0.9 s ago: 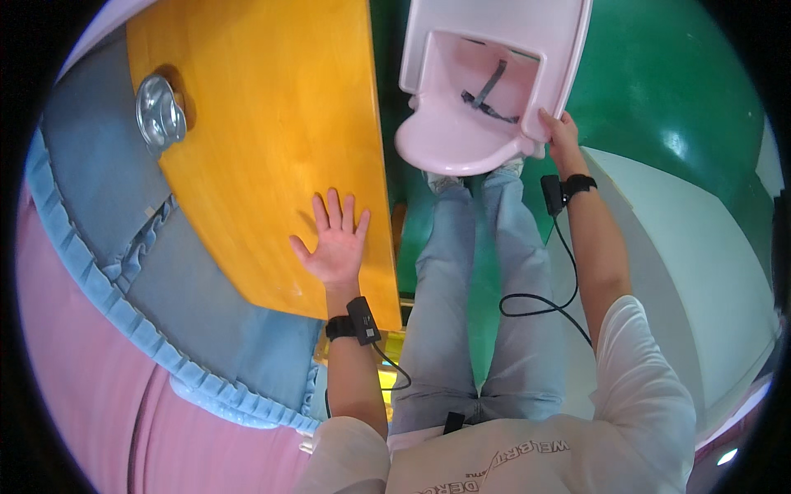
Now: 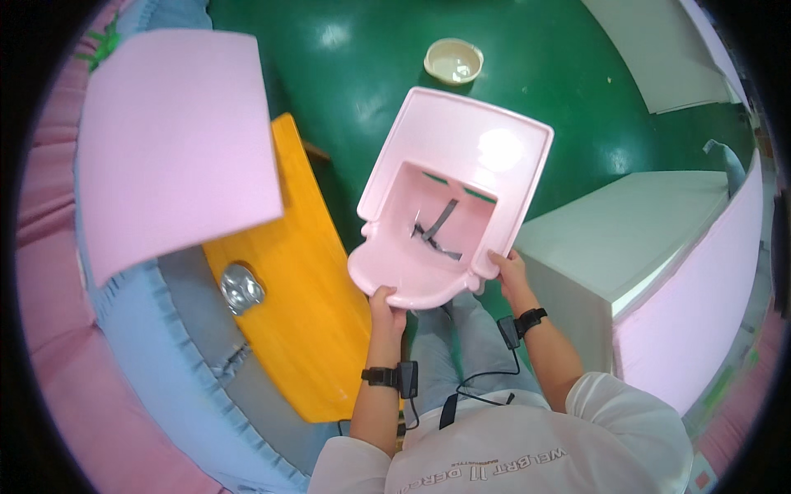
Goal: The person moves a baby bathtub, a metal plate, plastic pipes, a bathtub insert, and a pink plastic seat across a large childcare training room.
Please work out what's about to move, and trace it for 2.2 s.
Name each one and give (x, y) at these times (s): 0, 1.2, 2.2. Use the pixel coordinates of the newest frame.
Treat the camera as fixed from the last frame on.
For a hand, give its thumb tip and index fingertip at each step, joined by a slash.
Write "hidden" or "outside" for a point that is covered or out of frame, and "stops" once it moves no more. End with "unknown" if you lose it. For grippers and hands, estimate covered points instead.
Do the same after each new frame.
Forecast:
pink plastic baby high chair: (447, 200) (305, 14) outside
left hand: (392, 292)/(389, 274) (181, 94)/(194, 92) outside
right hand: (493, 254)/(496, 249) outside/(430, 13) outside

